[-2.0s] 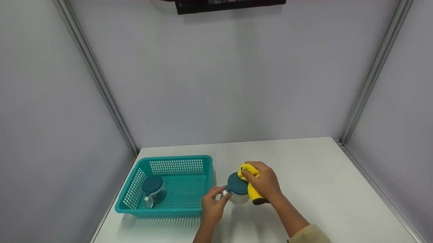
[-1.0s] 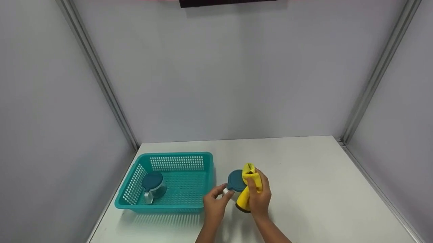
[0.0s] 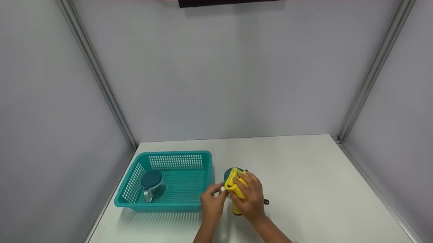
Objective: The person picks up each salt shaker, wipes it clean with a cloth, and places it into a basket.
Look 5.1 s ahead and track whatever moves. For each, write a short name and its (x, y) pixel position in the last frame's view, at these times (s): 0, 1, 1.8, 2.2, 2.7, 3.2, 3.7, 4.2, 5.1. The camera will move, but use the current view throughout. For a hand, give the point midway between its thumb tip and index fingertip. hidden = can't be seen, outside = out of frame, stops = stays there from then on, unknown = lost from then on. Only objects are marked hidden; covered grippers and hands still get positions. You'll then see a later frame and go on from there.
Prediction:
glass salt shaker with teal lid: (231, 178) (235, 177) (232, 180) (232, 181) (235, 181) (236, 183) stops
yellow cleaning cloth: (237, 188) (236, 190) (245, 189) (247, 189) (252, 188) stops
right hand: (231, 185) (232, 190) (244, 183) (248, 181) (256, 176) (257, 176) (259, 175) (260, 174) (263, 176)

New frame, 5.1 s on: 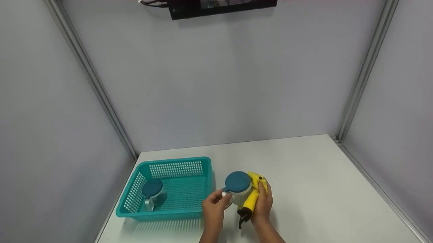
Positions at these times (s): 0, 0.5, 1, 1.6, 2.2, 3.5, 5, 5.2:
yellow cleaning cloth: (253, 195) (252, 200) (250, 203) (246, 203) (245, 200) (246, 205) (238, 204) (237, 205)
left hand: (227, 191) (230, 190) (230, 190) (229, 189) (227, 187) (221, 184) stops
right hand: (262, 179) (258, 185) (255, 187) (252, 186) (254, 184) (251, 190) (235, 201) (234, 202)

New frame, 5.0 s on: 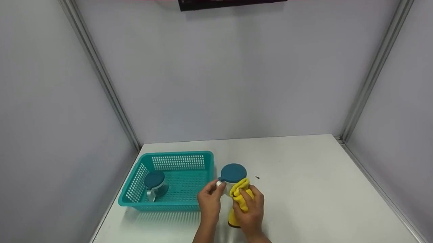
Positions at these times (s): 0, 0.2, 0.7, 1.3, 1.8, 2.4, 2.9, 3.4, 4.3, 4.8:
glass salt shaker with teal lid: (233, 178) (233, 178) (233, 177) (232, 177) (231, 176) (235, 175) (233, 181) (234, 192) stops
yellow cleaning cloth: (239, 199) (238, 200) (236, 200) (233, 201) (231, 199) (234, 193) (236, 191) (239, 188) (241, 179) (242, 172)
right hand: (237, 196) (235, 196) (232, 197) (229, 199) (226, 201) (228, 190) (226, 181) (224, 176) (224, 171) (226, 163)

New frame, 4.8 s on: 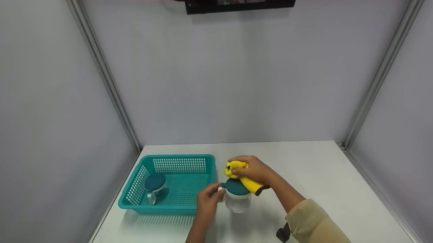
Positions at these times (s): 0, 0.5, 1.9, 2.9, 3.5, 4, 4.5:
glass salt shaker with teal lid: (237, 195) (238, 191) (239, 189) (240, 186) (238, 187) stops
yellow cleaning cloth: (245, 177) (247, 173) (256, 190) (263, 179) (257, 181) stops
right hand: (229, 167) (239, 157) (247, 173) (271, 168) (263, 173) (259, 175) (257, 176)

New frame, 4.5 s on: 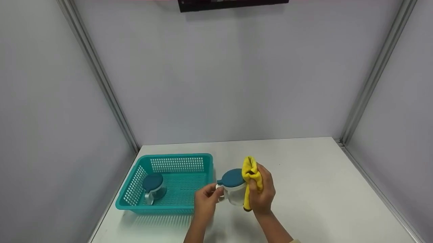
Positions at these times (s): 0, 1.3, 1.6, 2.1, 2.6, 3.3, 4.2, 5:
glass salt shaker with teal lid: (234, 186) (228, 180) (227, 176) stops
yellow cleaning cloth: (251, 180) (238, 181) (235, 182) (231, 185) (228, 187) (228, 189) (228, 189) (228, 193)
left hand: (222, 187) (218, 182) (218, 181) (216, 179) (214, 178) stops
right hand: (254, 174) (237, 180) (232, 184) (226, 188) (221, 191) (218, 194) (216, 195) (215, 200)

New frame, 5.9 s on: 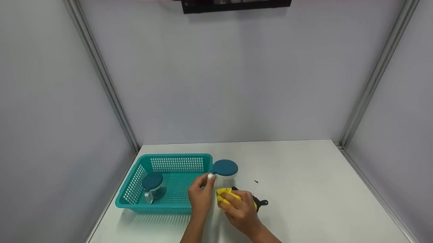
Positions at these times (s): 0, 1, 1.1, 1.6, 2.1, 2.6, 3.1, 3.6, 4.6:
glass salt shaker with teal lid: (225, 175) (228, 178) (228, 179) (228, 180) (229, 182) (230, 182) (231, 182) (235, 183) (238, 182)
yellow cleaning cloth: (232, 198) (238, 200) (239, 199) (240, 199) (243, 198) (246, 195) (250, 193) (253, 190) (256, 185)
left hand: (212, 175) (212, 177) (212, 178) (213, 179) (213, 179) (213, 179) (215, 180) (219, 181) (224, 182)
right hand: (218, 204) (235, 197) (237, 197) (240, 195) (244, 191) (247, 186) (252, 181) (257, 176) (260, 173)

